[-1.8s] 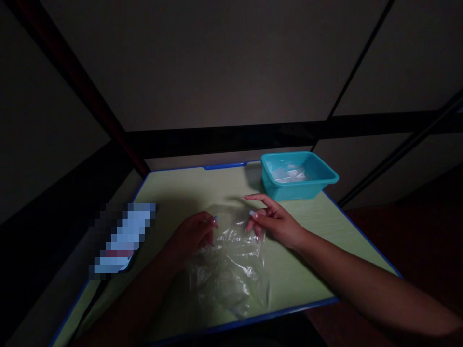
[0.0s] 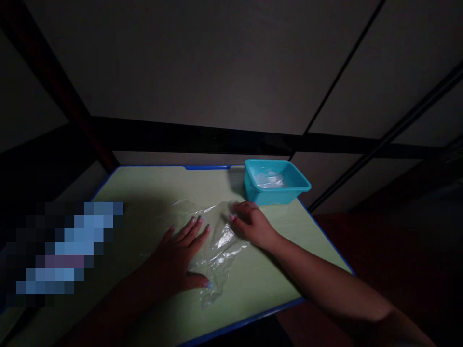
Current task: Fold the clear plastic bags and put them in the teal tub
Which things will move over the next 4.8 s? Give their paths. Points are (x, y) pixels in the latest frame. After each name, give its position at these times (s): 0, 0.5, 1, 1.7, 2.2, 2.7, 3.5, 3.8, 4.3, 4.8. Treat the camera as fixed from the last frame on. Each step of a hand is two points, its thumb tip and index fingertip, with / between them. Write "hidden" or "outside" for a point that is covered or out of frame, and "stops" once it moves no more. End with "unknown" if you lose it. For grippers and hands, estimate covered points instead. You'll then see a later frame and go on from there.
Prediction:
clear plastic bag: (213, 243) (205, 247) (209, 238) (209, 237) (210, 242) (198, 263) (205, 252) (208, 253) (209, 251) (211, 248)
left hand: (209, 284)/(212, 229) (197, 260)/(190, 216) (198, 250)/(182, 243) (187, 237)/(180, 236) (225, 246)/(221, 212) (226, 259)/(226, 223) (208, 244)/(206, 214) (210, 254)/(205, 220) unknown
right hand: (233, 217)/(232, 211) (223, 254)/(219, 219) (226, 243)/(224, 213) (226, 246)/(224, 213) (219, 247)/(220, 211) (212, 280)/(208, 234) (216, 270)/(215, 225) (220, 253)/(221, 213) (221, 264)/(220, 220) (225, 274)/(222, 219)

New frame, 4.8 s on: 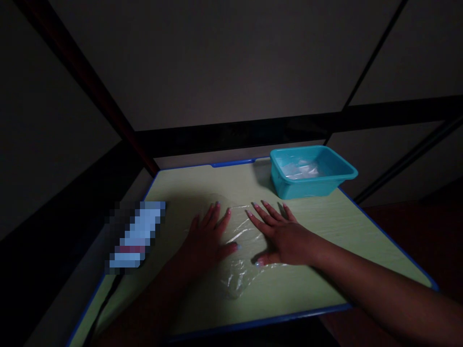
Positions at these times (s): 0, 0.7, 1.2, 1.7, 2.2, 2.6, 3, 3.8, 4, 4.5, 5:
clear plastic bag: (240, 241) (232, 233) (237, 233) (242, 238) (237, 242) (238, 241) (240, 247) (237, 251) (235, 257) (234, 256) (238, 247)
left hand: (235, 245)/(229, 212) (262, 262)/(260, 222) (237, 273)/(235, 211) (251, 283)/(245, 220) (224, 303)/(234, 228) (243, 266)/(234, 212) (235, 294)/(240, 225) (230, 229)/(219, 203) (254, 263)/(252, 222) (224, 225)/(214, 202) (234, 245)/(225, 210)
right hand: (255, 267)/(248, 213) (248, 239)/(244, 214) (247, 240)/(244, 210) (252, 230)/(246, 205) (250, 236)/(244, 208) (252, 262)/(242, 214) (271, 288)/(245, 221) (251, 266)/(243, 218) (250, 281)/(239, 228) (255, 286)/(238, 231) (257, 273)/(242, 225)

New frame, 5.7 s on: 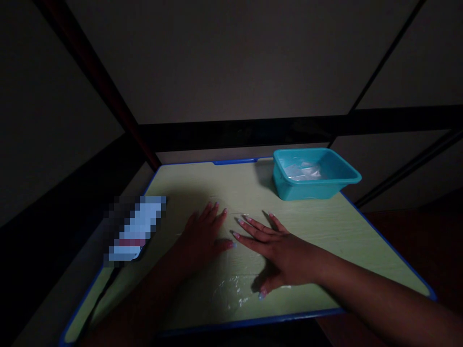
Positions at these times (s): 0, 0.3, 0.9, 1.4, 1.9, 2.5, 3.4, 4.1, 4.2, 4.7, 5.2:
clear plastic bag: (233, 254) (233, 250) (236, 224) (239, 220) (239, 216) (237, 214) (240, 221) (241, 227) (242, 228) (243, 228) (233, 228)
left hand: (231, 242)/(225, 212) (228, 233)/(223, 205) (226, 267)/(221, 255) (227, 248)/(220, 253) (225, 235)/(222, 245) (235, 231)/(231, 233) (234, 230)/(234, 225) (232, 226)/(237, 221) (232, 223)/(236, 220) (228, 220)/(232, 216) (254, 277)/(255, 235)
right hand: (259, 296)/(236, 237) (259, 297)/(236, 239) (256, 238)/(245, 210) (257, 246)/(245, 212) (256, 251)/(255, 242) (254, 245)/(254, 249) (262, 283)/(258, 256) (264, 267)/(266, 259) (264, 269)/(267, 260) (269, 256)/(272, 259) (262, 248)/(263, 244)

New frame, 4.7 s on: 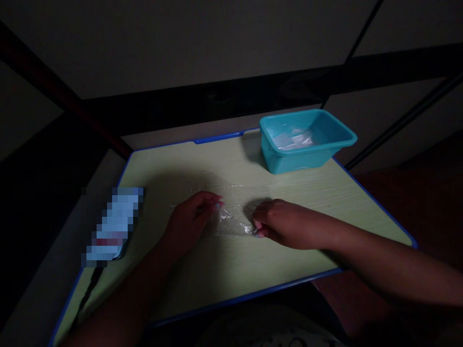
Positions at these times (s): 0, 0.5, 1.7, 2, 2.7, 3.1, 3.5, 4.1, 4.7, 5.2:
clear plastic bag: (231, 209) (222, 211) (215, 227) (216, 226) (219, 228) stops
left hand: (214, 204)/(219, 199) (247, 255)/(245, 215) (202, 190)/(197, 187) (200, 192)/(199, 189) (196, 211)/(199, 212) (194, 214)/(197, 217) (218, 222)/(211, 190) (222, 223)/(206, 194) (197, 203)/(196, 184) (220, 220)/(222, 198)
right hand: (260, 233)/(264, 236) (253, 226)/(253, 223) (242, 253)/(218, 221) (239, 249)/(221, 217) (238, 234)/(226, 208) (233, 230)/(218, 201) (233, 229)/(221, 200) (240, 222)/(231, 192) (262, 293)/(228, 264) (259, 284)/(232, 267)

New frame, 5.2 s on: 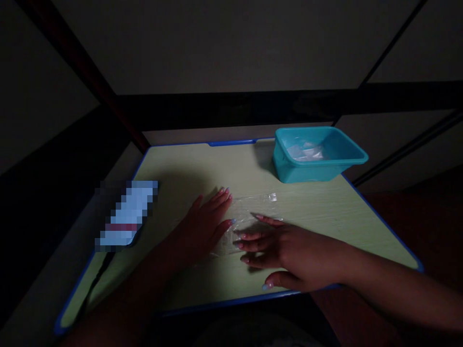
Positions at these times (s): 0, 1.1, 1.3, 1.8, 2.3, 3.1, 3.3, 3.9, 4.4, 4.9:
clear plastic bag: (231, 227) (239, 210) (240, 210) (233, 209) (233, 208) (233, 208) (232, 208) (227, 204) (225, 207) (225, 209)
left hand: (230, 220)/(233, 199) (218, 221)/(233, 210) (215, 207)/(219, 210) (203, 200)/(200, 207) (206, 191)/(205, 185) (206, 202)/(201, 202) (203, 204)/(195, 203) (193, 189)/(192, 192) (251, 231)/(253, 200) (248, 234)/(249, 205)
right hand: (266, 287)/(240, 267) (268, 231)/(265, 226) (267, 210)/(272, 218) (265, 199)/(265, 201) (263, 195)/(261, 191) (264, 197)/(263, 195) (266, 198)/(264, 195) (267, 195)/(265, 194) (267, 194)/(263, 191) (264, 191)/(264, 190)

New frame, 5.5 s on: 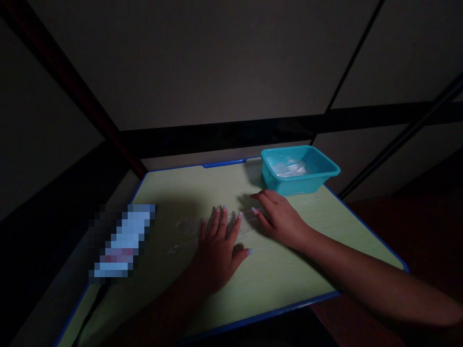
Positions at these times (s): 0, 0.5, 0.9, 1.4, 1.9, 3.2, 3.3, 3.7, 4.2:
clear plastic bag: (221, 228) (225, 229) (221, 230) (225, 229) (230, 226) (246, 232) (247, 233) (254, 239) (227, 232)
left hand: (243, 245)/(240, 217) (237, 243)/(226, 217) (207, 224)/(187, 208) (213, 227)/(202, 208) (239, 250)/(240, 219) (236, 234)/(243, 214) (238, 235)/(245, 214) (241, 237)/(247, 215) (221, 213)/(221, 203)
right hand: (254, 213)/(250, 200) (242, 241)/(236, 214) (244, 241)/(236, 214) (244, 244)/(237, 214) (254, 213)/(257, 207) (257, 200)/(250, 200) (255, 218)/(243, 205) (245, 231)/(232, 214) (240, 239)/(232, 220)

